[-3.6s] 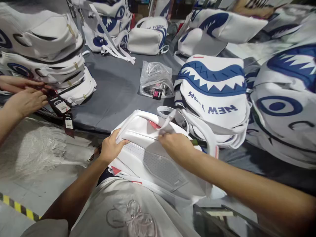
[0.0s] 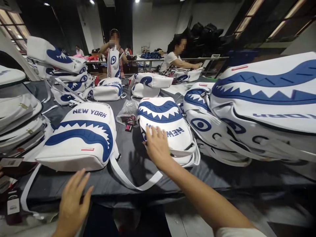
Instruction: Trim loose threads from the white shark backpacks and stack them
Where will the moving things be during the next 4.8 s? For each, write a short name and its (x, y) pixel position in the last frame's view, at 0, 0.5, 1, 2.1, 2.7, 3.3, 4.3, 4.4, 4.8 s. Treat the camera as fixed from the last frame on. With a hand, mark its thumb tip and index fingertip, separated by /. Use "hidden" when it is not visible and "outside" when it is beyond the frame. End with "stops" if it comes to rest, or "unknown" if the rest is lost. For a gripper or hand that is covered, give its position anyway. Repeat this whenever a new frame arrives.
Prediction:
white shark backpack: (166, 128) (205, 133) (149, 183) (127, 181) (123, 175) (119, 169) (118, 168) (119, 170) (136, 185)
green pen-shaped thread trimmer: hidden outside outside outside (191, 199) (189, 204) (186, 200) (188, 201) (192, 195)
right hand: (145, 142)/(144, 130) (272, 128)/(267, 131) outside (236, 201)/(220, 197) (195, 200)/(184, 191) (180, 195)/(177, 194) (175, 190)/(173, 192) (175, 191)/(174, 191) (180, 195)/(178, 182)

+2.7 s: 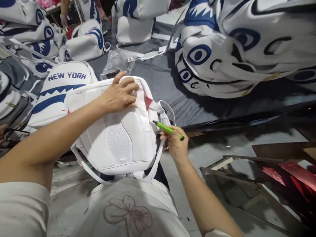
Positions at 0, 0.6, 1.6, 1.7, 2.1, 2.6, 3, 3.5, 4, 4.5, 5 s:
white shark backpack: (115, 128) (110, 124) (110, 123) (111, 124) (125, 133) (158, 163) (154, 162) (158, 160) (160, 162) (158, 157) (159, 156)
green pen-shaped thread trimmer: (168, 130) (163, 133) (162, 131) (164, 131) (164, 124) (203, 161) (160, 134) (155, 158) (156, 141) (153, 139) (153, 140)
left hand: (138, 108)/(131, 105) (142, 131)/(138, 126) (142, 131)/(139, 127) (142, 130)/(139, 126) (141, 124)/(139, 120) (153, 142)/(147, 134) (123, 153)/(121, 146) (135, 134)/(138, 110) (137, 131)/(141, 109) (136, 132)/(142, 108) (138, 129)/(136, 108)
right hand: (170, 129)/(164, 126) (155, 128)/(155, 128) (152, 126)/(153, 128) (153, 126)/(154, 128) (154, 126)/(154, 117) (160, 150)/(153, 136) (149, 137)/(145, 134) (150, 157)/(142, 152) (150, 143)/(145, 140) stops

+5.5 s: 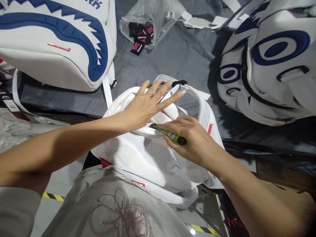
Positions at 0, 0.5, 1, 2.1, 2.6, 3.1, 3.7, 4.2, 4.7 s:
white shark backpack: (156, 148) (155, 145) (155, 150) (158, 155) (156, 154) (152, 156) (151, 119) (155, 124) (148, 129)
green pen-shaped thread trimmer: (169, 134) (168, 132) (160, 130) (150, 131) (145, 130) (139, 129) hidden hidden hidden
left hand: (153, 115)/(181, 91) (156, 116)/(174, 87) (154, 114)/(172, 87) (124, 111)/(150, 84) (124, 110)/(147, 84) (123, 109)/(145, 85) (123, 114)/(145, 89) (123, 111)/(143, 91) (122, 109)/(141, 91)
right hand: (163, 133)/(155, 127) (161, 132)/(153, 126) (156, 130)/(150, 125) (144, 130)/(138, 123) (140, 127)/(135, 122) (136, 127)/(132, 124) (180, 51)/(167, 41) (189, 69)/(186, 67) (151, 61)/(151, 58)

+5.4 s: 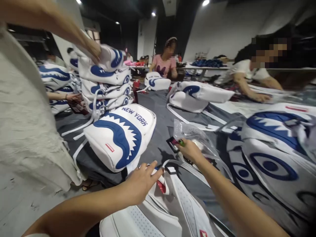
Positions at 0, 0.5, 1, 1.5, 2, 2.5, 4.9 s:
white shark backpack: (158, 211) (157, 194) (160, 229) outside outside outside (114, 117)
green pen-shaped thread trimmer: (181, 142) (152, 100) (193, 208) (198, 230) hidden hidden hidden
black and pink label tag: (172, 143) (142, 105) (166, 211) (172, 217) (151, 209) (149, 206) hidden
left hand: (142, 190)/(161, 170) (143, 195)/(160, 168) (144, 186)/(159, 167) (142, 191)/(154, 164) (139, 191)/(147, 169) (136, 211)/(134, 175) unknown
right hand: (176, 144)/(176, 145) (148, 103)/(146, 98) (169, 200)/(172, 206) (184, 221)/(182, 222) (168, 218)/(161, 217) (159, 210)/(150, 201) outside

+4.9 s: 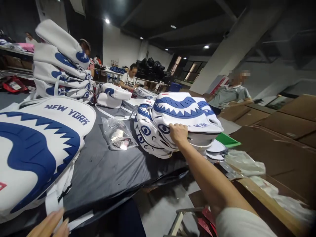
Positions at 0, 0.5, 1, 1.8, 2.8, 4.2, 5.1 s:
white shark backpack: (185, 118) (158, 160) (119, 221) (123, 227) (120, 196) (109, 188) (121, 202)
green pen-shaped thread trimmer: hidden hidden (194, 226) outside (161, 189) (152, 180) (154, 190)

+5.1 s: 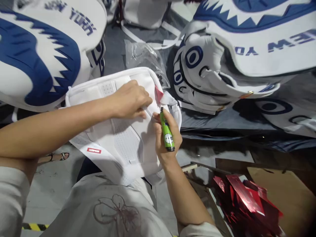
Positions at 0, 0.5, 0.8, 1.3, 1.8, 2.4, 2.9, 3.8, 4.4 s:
white shark backpack: (121, 128) (130, 164) (107, 139) (132, 154) (131, 147) (129, 140) (126, 140) (125, 140) (127, 143)
green pen-shaped thread trimmer: (166, 130) (140, 147) (138, 149) (134, 153) (136, 135) (135, 129) (135, 128) (130, 128) (133, 129)
left hand: (145, 113)/(138, 107) (125, 146)/(115, 133) (101, 134)/(102, 130) (115, 129)/(125, 93) (120, 118)/(127, 95) (126, 118)/(133, 91) (127, 115)/(131, 91) (121, 115)/(130, 93) (115, 119)/(127, 94)
right hand: (159, 124)/(165, 110) (131, 134)/(128, 131) unknown

